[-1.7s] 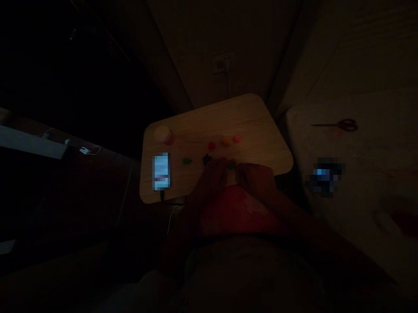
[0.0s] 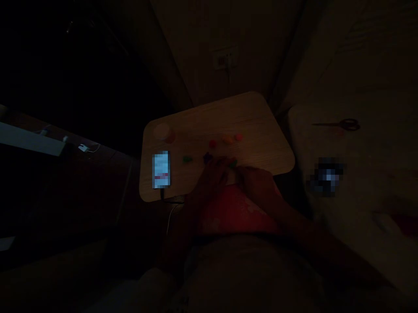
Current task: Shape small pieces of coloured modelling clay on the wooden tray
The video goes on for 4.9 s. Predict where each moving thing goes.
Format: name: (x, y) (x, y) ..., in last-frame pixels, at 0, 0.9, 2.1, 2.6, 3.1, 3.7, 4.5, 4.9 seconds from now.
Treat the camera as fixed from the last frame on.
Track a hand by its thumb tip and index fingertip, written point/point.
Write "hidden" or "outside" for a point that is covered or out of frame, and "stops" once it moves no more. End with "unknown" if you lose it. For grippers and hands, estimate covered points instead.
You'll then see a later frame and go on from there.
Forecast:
teal plastic sculpting tool: (238, 173) hidden hidden (253, 152) (239, 156) (241, 155) stops
left hand: (225, 174)/(234, 160) (225, 174)/(234, 159) (227, 175)/(235, 167) (223, 169)/(225, 164) (223, 168)/(225, 167) (220, 167)/(222, 166) (223, 168)/(224, 169) (224, 168)/(225, 168)
right hand: (240, 176)/(236, 171) (242, 170)/(241, 169) (245, 166)/(243, 163) (252, 156)/(248, 154) (232, 161)/(232, 161) (241, 156)/(236, 157) (244, 159)/(240, 160) (245, 159)/(240, 160)

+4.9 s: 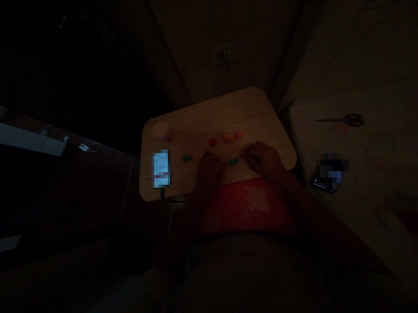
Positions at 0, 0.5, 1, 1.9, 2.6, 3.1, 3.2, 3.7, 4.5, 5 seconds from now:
left hand: (224, 166)/(226, 166) (223, 165)/(225, 167) (224, 165)/(225, 167) (223, 165)/(224, 163) (230, 168)/(232, 158) (233, 163)/(234, 159) (234, 165)/(235, 161) (231, 165)/(234, 164) (228, 169)/(234, 164) (231, 167)/(231, 161)
right hand: (246, 157)/(240, 158) (245, 157)/(239, 158) (244, 157)/(239, 158) (246, 155)/(244, 155) (251, 148)/(248, 147) (249, 151)/(246, 149) stops

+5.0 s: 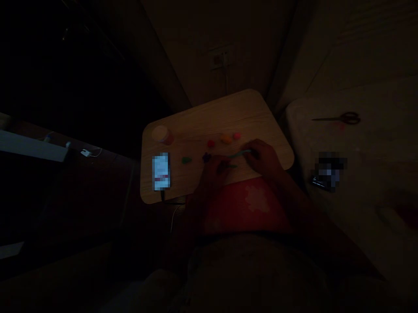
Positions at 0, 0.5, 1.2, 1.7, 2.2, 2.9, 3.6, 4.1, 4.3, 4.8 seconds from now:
flattened green clay leaf: (232, 164) (233, 161) (235, 153) stops
green clay lump: (187, 159) (187, 159) (186, 160) (186, 161) (204, 159) (230, 167) (227, 166) (228, 167) (228, 168) hidden
teal plastic sculpting tool: (241, 153) (241, 150) (249, 147) (256, 149) (261, 145) (243, 167) stops
left hand: (230, 168)/(230, 162) (231, 163)/(232, 160) (203, 154)/(205, 154) (188, 161)/(188, 153) (201, 162)/(203, 160) (236, 171)/(235, 166) (233, 172)/(230, 164) (227, 163)/(230, 175) (234, 170)/(230, 174) (233, 170)/(230, 178)
right hand: (246, 154)/(242, 151) (246, 153)/(243, 151) (252, 146)/(250, 146) (258, 143)/(261, 146) (256, 145)/(257, 152) (231, 170)/(235, 173) (228, 168)/(233, 174) (226, 168)/(232, 179) stops

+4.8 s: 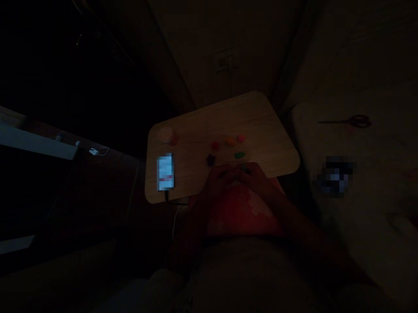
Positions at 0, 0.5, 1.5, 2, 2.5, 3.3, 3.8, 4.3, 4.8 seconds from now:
teal plastic sculpting tool: (245, 170) (256, 157) (254, 165) stops
left hand: (238, 172)/(234, 180) (207, 152)/(205, 157) (244, 172)/(245, 166) (239, 168)/(241, 170) (240, 169)/(239, 166) stops
right hand: (230, 172)/(239, 180) (248, 155)/(246, 163) (237, 168)/(241, 170) (236, 171)/(237, 170) (233, 167)/(236, 171) (233, 168)/(235, 171) (232, 169)/(233, 170) (234, 168)/(236, 170) (236, 168)/(236, 169)

